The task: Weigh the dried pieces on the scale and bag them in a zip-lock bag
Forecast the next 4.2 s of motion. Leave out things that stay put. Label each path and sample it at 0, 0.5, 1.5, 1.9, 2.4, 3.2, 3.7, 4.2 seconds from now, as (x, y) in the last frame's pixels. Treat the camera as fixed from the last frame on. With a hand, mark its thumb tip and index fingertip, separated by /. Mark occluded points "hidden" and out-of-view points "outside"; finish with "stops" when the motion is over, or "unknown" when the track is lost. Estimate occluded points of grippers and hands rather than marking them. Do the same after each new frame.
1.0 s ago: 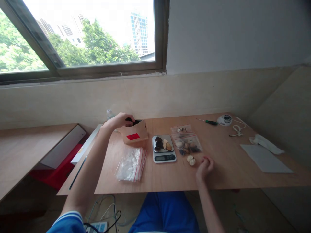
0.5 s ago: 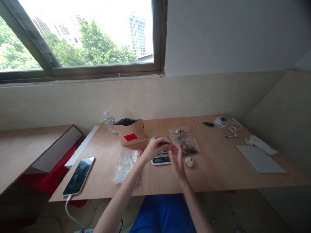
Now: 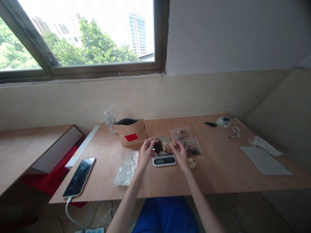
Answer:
dark flat dried piece: (154, 147) (150, 162) (171, 184) (172, 182) (171, 180) (174, 138) (172, 138) (170, 139)
small curled brown dried piece: (171, 144) (166, 140) (166, 140) (166, 140) (166, 140) (166, 140) (160, 137) (151, 131)
left hand: (154, 141)/(155, 140) (149, 158)/(152, 159) (147, 183)/(148, 182) (134, 176)/(133, 170) (137, 174)/(135, 171) stops
right hand: (171, 145)/(173, 142) (173, 140)/(171, 138) (173, 179)/(172, 177) (174, 179)/(173, 177) (173, 177)/(173, 175) (174, 135)/(172, 138) (166, 135)/(166, 139) (171, 135)/(167, 134)

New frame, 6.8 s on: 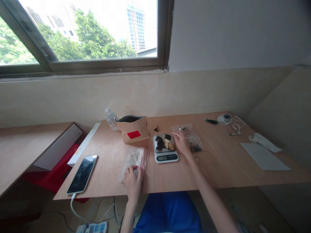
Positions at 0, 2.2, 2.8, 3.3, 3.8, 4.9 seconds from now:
tan dried peel piece: hidden hidden hidden (135, 121) (167, 146) (167, 142)
right hand: (176, 137)/(171, 134) (194, 148)/(189, 145) (174, 139)/(170, 136) (168, 137)/(165, 135) (175, 136)/(169, 137) (182, 146)/(178, 143)

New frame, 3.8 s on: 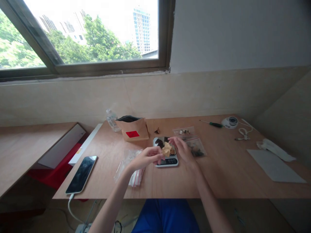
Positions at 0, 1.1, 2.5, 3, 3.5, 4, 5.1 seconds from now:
clear zip-lock bag: hidden hidden (134, 164) (135, 161) (150, 160) (146, 158) (151, 160)
left hand: (164, 155)/(162, 160) (146, 177)/(149, 180) (138, 169)/(138, 172) (140, 167)/(139, 170) (139, 164)/(139, 168) (142, 160)/(142, 158) (151, 158)/(150, 157)
right hand: (175, 139)/(169, 141) (182, 150)/(178, 147) (181, 168)/(175, 165) (174, 158)/(171, 153) (163, 161)/(163, 164) (167, 147)/(168, 140) (159, 148)/(160, 146)

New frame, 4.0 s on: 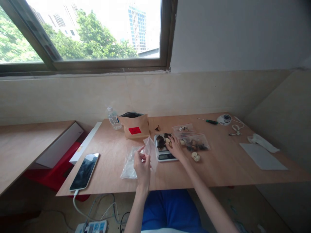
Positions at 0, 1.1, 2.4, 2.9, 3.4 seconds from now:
bunch of dark and tan dried pieces: (163, 142) (163, 142) (161, 140) (160, 141) (153, 153)
left hand: (147, 154)/(146, 152) (154, 153)/(153, 151) (148, 148)/(148, 151) (148, 148)/(149, 151) (146, 149)/(146, 152)
right hand: (167, 143)/(168, 136) (161, 143)/(162, 141) (161, 147)/(158, 143) (162, 138)/(159, 139) (160, 140)/(157, 141)

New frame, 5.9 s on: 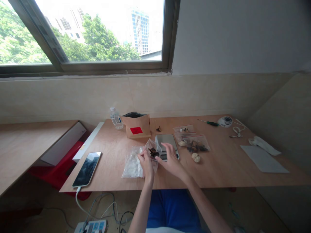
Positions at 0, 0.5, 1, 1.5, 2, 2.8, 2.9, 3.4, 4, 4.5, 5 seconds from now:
clear zip-lock bag: (153, 153) (158, 153) (166, 156) (167, 159) (168, 159) (170, 160) (170, 160) (170, 161) stops
bunch of dark and tan dried pieces: (154, 153) (160, 154) (166, 157) (170, 160) (171, 159) (172, 160) (172, 161) (172, 162) (170, 164) stops
left hand: (145, 150)/(146, 154) (150, 151)/(149, 149) (158, 153)/(159, 152) (157, 153)/(158, 154) (157, 153)/(157, 153) (159, 154)/(160, 154) (160, 155)/(161, 155) (160, 155)/(159, 155) (164, 156)/(165, 155) stops
right hand: (158, 159)/(160, 146) (168, 154)/(165, 147) (174, 152)/(167, 149) (180, 152)/(179, 151) (183, 152)/(181, 152) (184, 153)/(182, 152) (182, 153)/(180, 152) (180, 153)/(179, 153) (167, 154)/(165, 155) (168, 154)/(166, 157) (169, 155)/(166, 158)

